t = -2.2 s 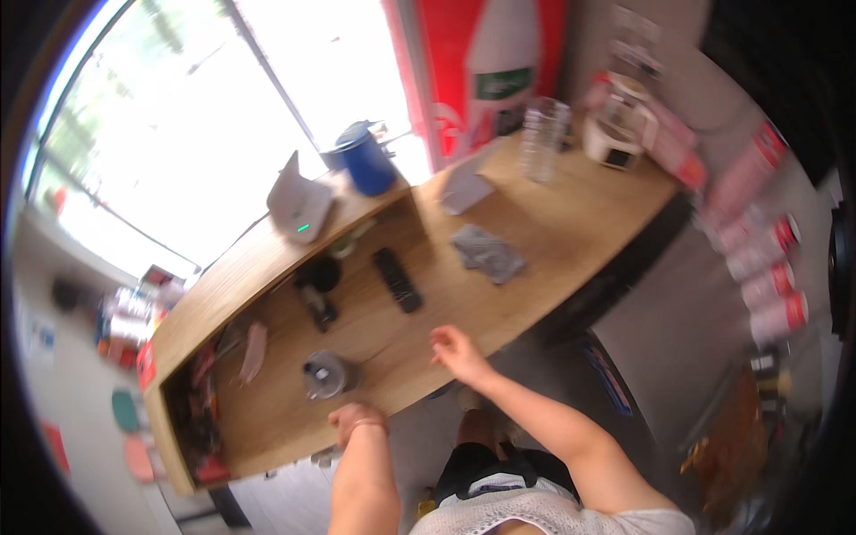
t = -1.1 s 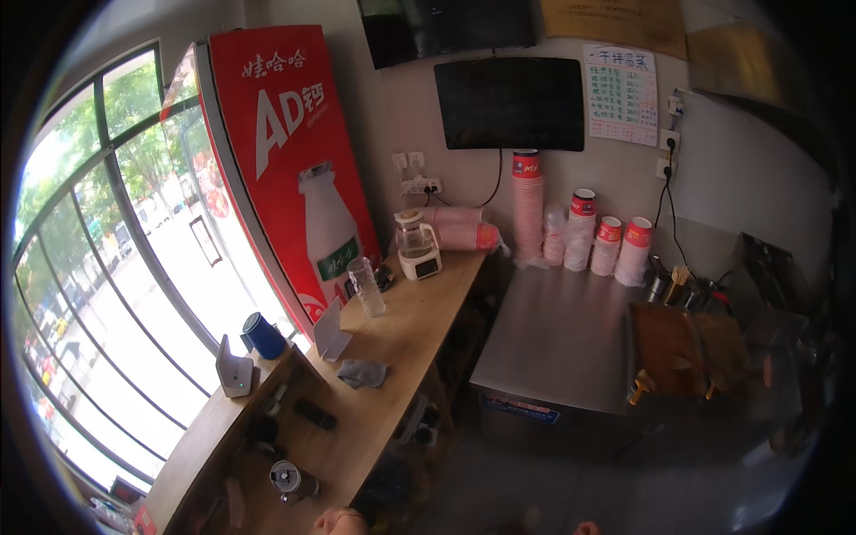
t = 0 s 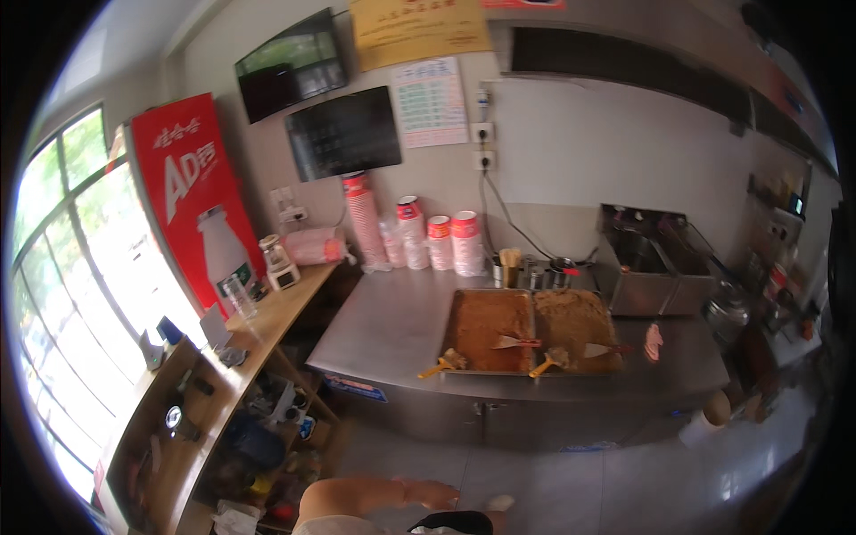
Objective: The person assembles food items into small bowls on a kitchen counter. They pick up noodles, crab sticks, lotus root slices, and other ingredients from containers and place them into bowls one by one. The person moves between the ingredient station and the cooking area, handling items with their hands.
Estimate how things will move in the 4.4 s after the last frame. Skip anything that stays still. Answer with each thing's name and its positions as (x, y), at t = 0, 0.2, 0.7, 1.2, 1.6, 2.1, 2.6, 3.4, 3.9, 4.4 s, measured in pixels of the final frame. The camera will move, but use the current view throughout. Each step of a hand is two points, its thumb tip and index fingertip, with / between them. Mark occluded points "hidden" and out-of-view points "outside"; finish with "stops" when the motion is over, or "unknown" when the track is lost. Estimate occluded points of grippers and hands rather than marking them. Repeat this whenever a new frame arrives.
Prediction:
left hand: (449, 510)/(455, 499) (490, 497)/(494, 485) (693, 444)/(706, 438) (692, 440)/(689, 436) (665, 458)/(656, 464) (712, 414)/(706, 421) (737, 415)/(733, 417) (830, 339)/(829, 339) (814, 356)/(811, 356) unknown
right hand: outside/(581, 526) (614, 529)/(619, 521) outside outside (764, 492)/(761, 496) (768, 488)/(765, 493) (779, 473)/(776, 477) unknown

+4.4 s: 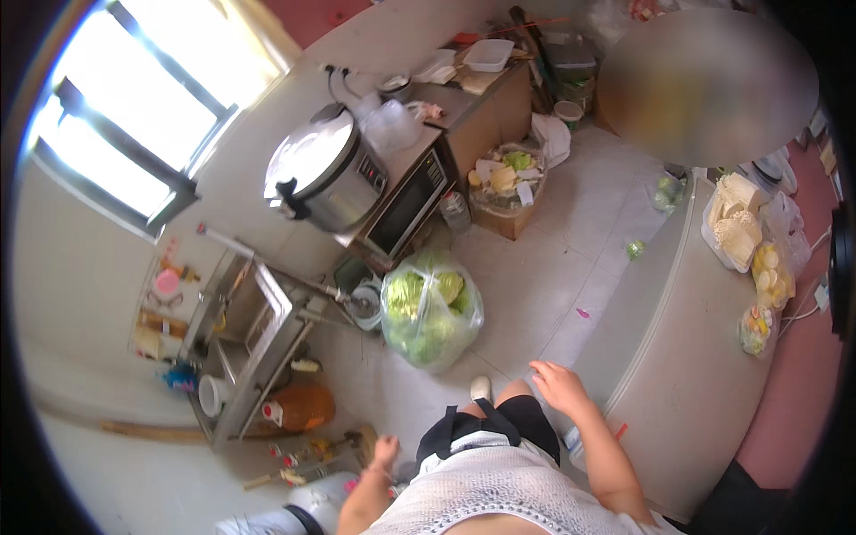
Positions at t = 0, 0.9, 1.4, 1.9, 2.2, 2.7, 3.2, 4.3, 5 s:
bunch of yellow noodle strips: hidden (729, 188) (729, 188) (729, 188) (729, 188) (724, 191) (746, 179) (717, 212) (717, 212)
left hand: (397, 436)/(398, 441) (492, 232)/(486, 235) (561, 110)/(558, 114) (653, 102)/(652, 107) (676, 115)/(677, 120) (700, 124)/(701, 130) (704, 125)/(705, 130) (705, 123)/(707, 128) (693, 112)/(695, 116)
right hand: (537, 378)/(535, 365) (648, 173)/(650, 169) (720, 173)/(723, 181) (751, 231)/(748, 235) (731, 190)/(738, 197) (724, 190)/(730, 194) (751, 169)/(754, 174) (731, 170)/(731, 173) (769, 237)/(769, 245)

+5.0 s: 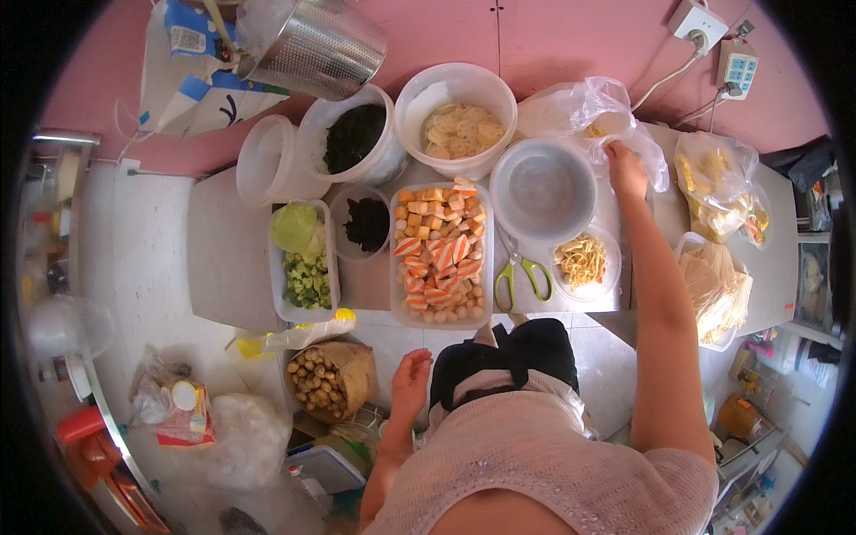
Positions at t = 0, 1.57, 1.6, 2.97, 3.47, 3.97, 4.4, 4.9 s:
green-handled scissors: (519, 272) (521, 269) (524, 273) (764, 396) (822, 341) hidden hidden hidden
left hand: (426, 363)/(426, 352) (437, 351)/(439, 341) (437, 350)/(439, 341) (775, 362)/(777, 357) (809, 314)/(809, 307) (809, 246)/(808, 242) (812, 196)/(808, 190) (816, 186)/(813, 178)
right hand: (609, 150)/(612, 148) (516, 294)/(522, 284) (519, 294)/(524, 285) (758, 404)/(760, 404) (818, 345)/(819, 342) unknown

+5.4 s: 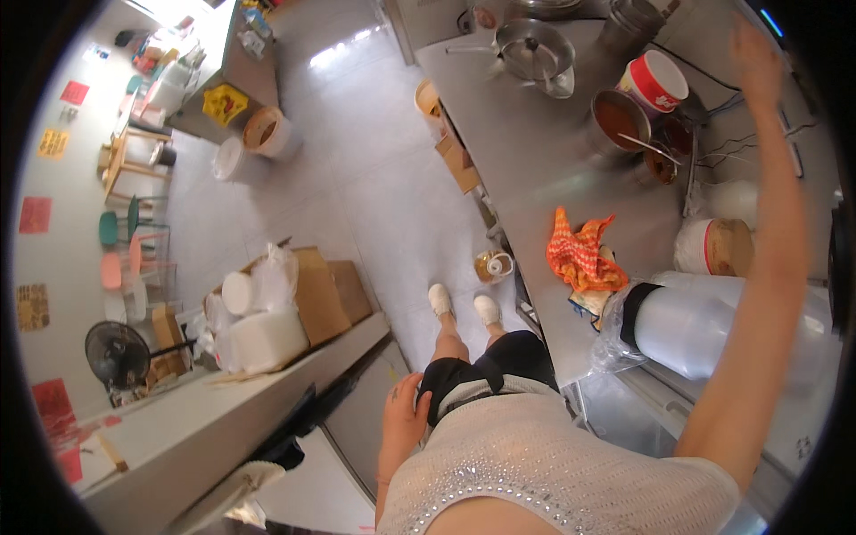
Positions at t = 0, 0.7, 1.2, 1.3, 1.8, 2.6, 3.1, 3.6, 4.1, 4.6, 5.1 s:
red paper bowl: (655, 80) (656, 77) (657, 79) (666, 71) (750, 222) (748, 242) stops
small clear bowl of mixed vegetables: (244, 487) (244, 487) (244, 487) (244, 487) (244, 487) (244, 487) (244, 487) (244, 487) (248, 485) (321, 496) (460, 323)
left hand: (427, 396)/(420, 379) (379, 309)/(378, 290) (398, 246)/(392, 230) (404, 240)/(399, 223) (406, 213)/(408, 196) (397, 306)/(395, 285) (384, 435)/(372, 422) (300, 487)/(291, 492) (269, 476)/(262, 481) (358, 499)/(354, 501) (391, 467)/(371, 454)
right hand: (735, 32)/(733, 13) (670, 101)/(683, 98) (658, 84)/(660, 82) (665, 83)/(669, 80) (740, 239)/(741, 237) (650, 164)/(652, 162) (367, 294)/(363, 291) (373, 415)/(372, 415) (393, 461)/(393, 458) (352, 474)/(359, 470) (485, 324)/(483, 327)

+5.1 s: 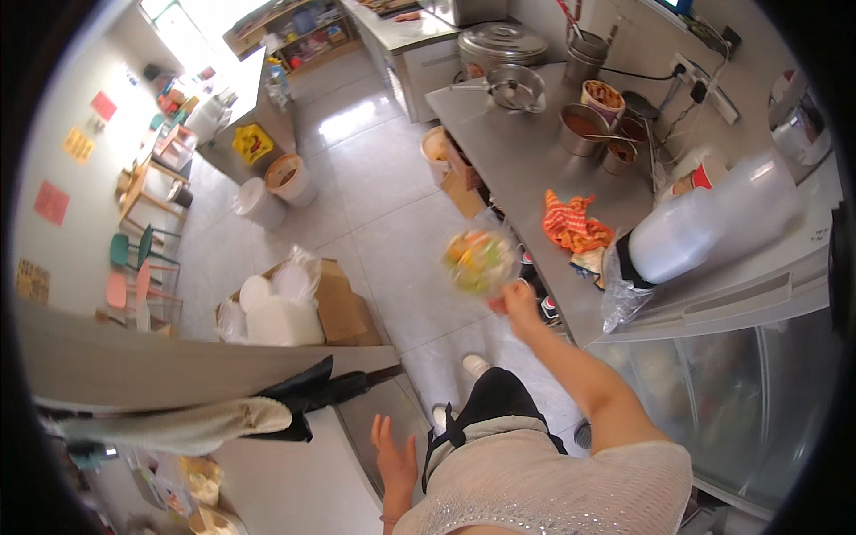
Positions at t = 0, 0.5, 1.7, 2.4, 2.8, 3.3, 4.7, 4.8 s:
small clear bowl of mixed vegetables: (481, 261) (620, 199) (619, 200) hidden hidden hidden hidden hidden
bunch of yellow noodle strips: hidden hidden hidden hidden hidden outside (184, 500) (176, 504)
left hand: (412, 439)/(391, 421) (434, 447)/(420, 432) (464, 495)/(448, 487) outside outside outside outside (189, 532)/(186, 527)
right hand: (501, 286)/(500, 291) (613, 210)/(612, 215) (572, 303)/(568, 293) outside outside outside (198, 496)/(192, 489) (191, 502)/(185, 496)

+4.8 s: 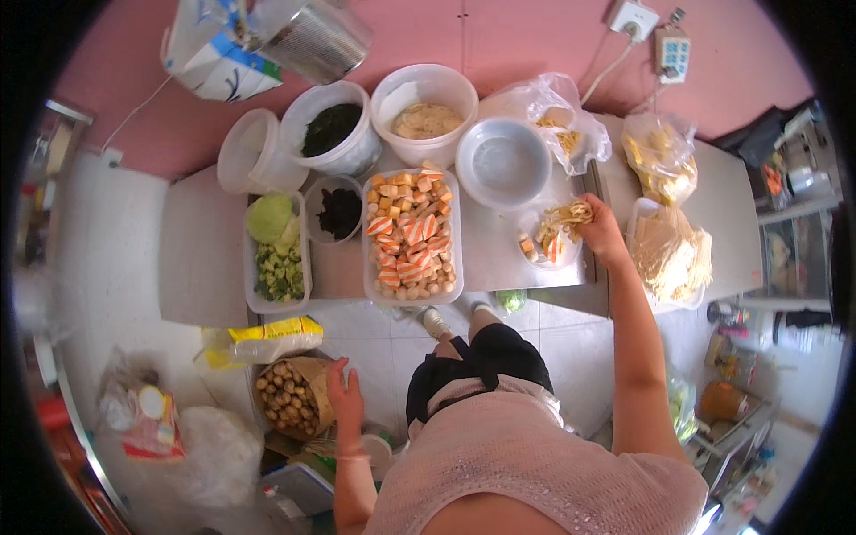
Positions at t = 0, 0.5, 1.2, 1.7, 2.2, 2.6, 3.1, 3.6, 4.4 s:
bunch of yellow noodle strips: (564, 218) (557, 226) (561, 225) (564, 227) (592, 248) (591, 245) (568, 233) (565, 247) (574, 242)
piece of black fungus: hidden hidden hidden (398, 213) (533, 224) (539, 216) stops
left hand: (354, 373)/(347, 360) (347, 268)/(339, 255) (320, 212)/(321, 208) (389, 216)/(393, 221) (523, 240)/(524, 231) (463, 243)/(463, 242) (393, 139)/(391, 131) (451, 131)/(453, 126) (465, 123)/(468, 122)
right hand: (574, 224)/(569, 210) (568, 238)/(565, 222) (570, 242)/(569, 227) (568, 248)/(569, 232) (585, 263)/(591, 250) (585, 258)/(591, 245) (570, 246)/(574, 233) (565, 261)/(572, 250) (571, 253)/(576, 238)

